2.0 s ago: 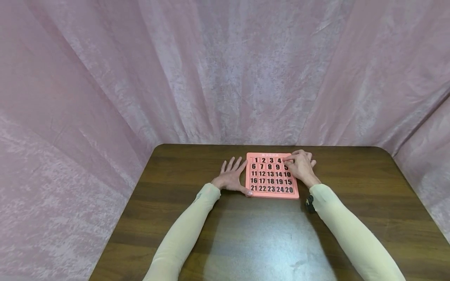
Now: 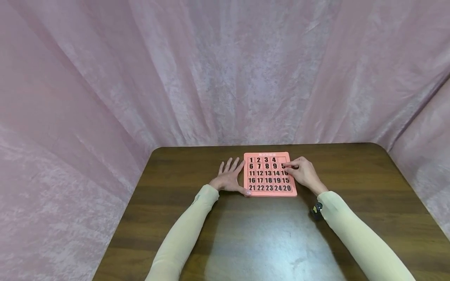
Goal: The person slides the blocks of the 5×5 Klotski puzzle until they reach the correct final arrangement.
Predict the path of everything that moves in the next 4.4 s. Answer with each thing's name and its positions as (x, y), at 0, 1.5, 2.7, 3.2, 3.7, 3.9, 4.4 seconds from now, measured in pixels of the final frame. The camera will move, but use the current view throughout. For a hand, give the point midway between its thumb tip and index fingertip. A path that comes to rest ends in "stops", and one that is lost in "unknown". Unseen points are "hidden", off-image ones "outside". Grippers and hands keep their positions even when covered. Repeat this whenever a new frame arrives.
right hand: (282, 166) (281, 163) (281, 161) (281, 162) (280, 159) stops

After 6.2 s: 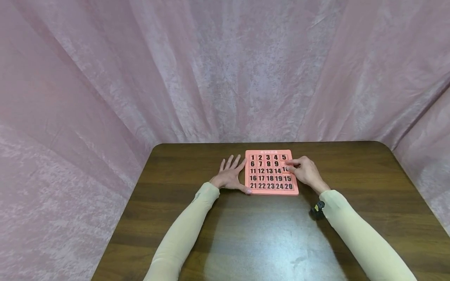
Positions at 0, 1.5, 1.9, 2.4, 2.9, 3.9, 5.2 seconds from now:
right hand: (284, 165) (285, 176) (285, 176) (285, 173) (284, 168) (286, 186) (285, 178)

